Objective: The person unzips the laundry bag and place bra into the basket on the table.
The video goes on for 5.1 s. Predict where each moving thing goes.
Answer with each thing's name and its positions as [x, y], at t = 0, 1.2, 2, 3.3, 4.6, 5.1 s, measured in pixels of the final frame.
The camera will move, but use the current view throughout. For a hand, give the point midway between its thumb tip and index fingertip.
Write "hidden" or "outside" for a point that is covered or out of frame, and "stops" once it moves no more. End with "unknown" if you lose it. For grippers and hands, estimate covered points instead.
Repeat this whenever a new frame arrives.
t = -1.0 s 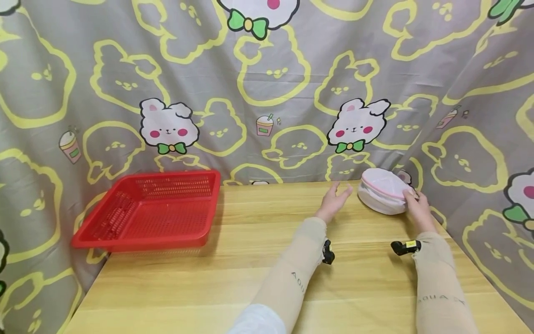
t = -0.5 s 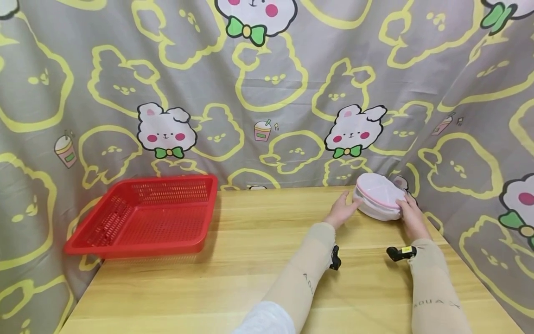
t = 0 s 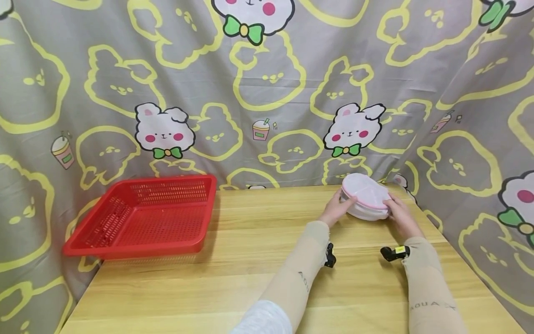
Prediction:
round white mesh laundry bag with pink zipper: [365, 197] [341, 200] [316, 203] [286, 213] [282, 225] [282, 225]
left hand: [351, 192] [328, 201] [303, 208] [271, 222] [254, 206] [255, 198]
right hand: [389, 196] [362, 198] [337, 200] [305, 210] [302, 217] [304, 206]

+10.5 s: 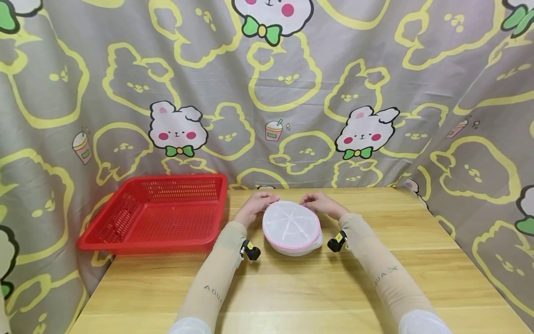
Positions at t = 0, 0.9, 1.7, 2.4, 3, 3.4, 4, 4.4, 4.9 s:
left hand: [279, 200] [282, 199] [278, 200] [274, 201] [271, 203] [269, 204] [268, 204] [262, 203] [264, 201]

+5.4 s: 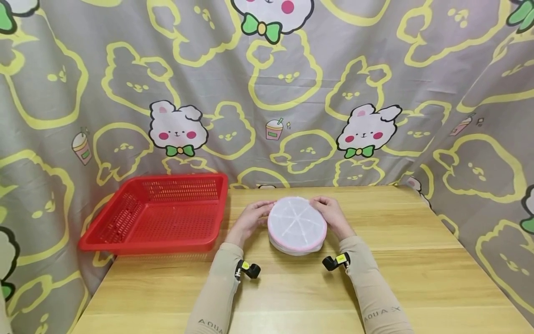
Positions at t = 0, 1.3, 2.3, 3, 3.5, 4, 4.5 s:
right hand: [310, 203] [310, 204] [319, 199] [320, 200] [317, 190] [298, 187] [294, 198]

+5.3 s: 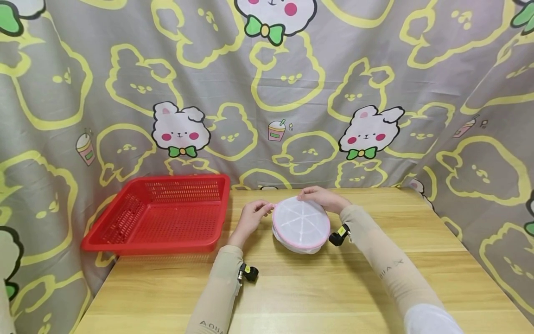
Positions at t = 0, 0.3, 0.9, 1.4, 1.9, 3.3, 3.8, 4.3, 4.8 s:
right hand: [299, 202] [300, 201] [301, 201] [302, 199] [306, 197] [310, 193] [311, 193] stops

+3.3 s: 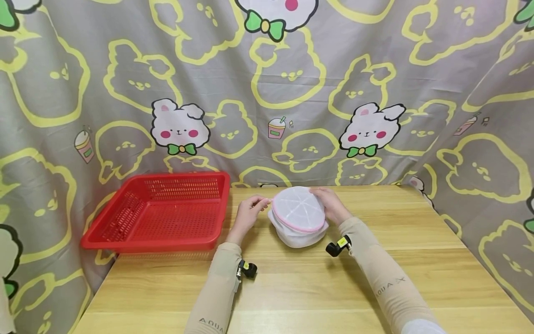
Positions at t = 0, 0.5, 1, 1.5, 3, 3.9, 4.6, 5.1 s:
right hand: [310, 191] [312, 191] [314, 191] [315, 191] [318, 191] [322, 203] [323, 188] [306, 178]

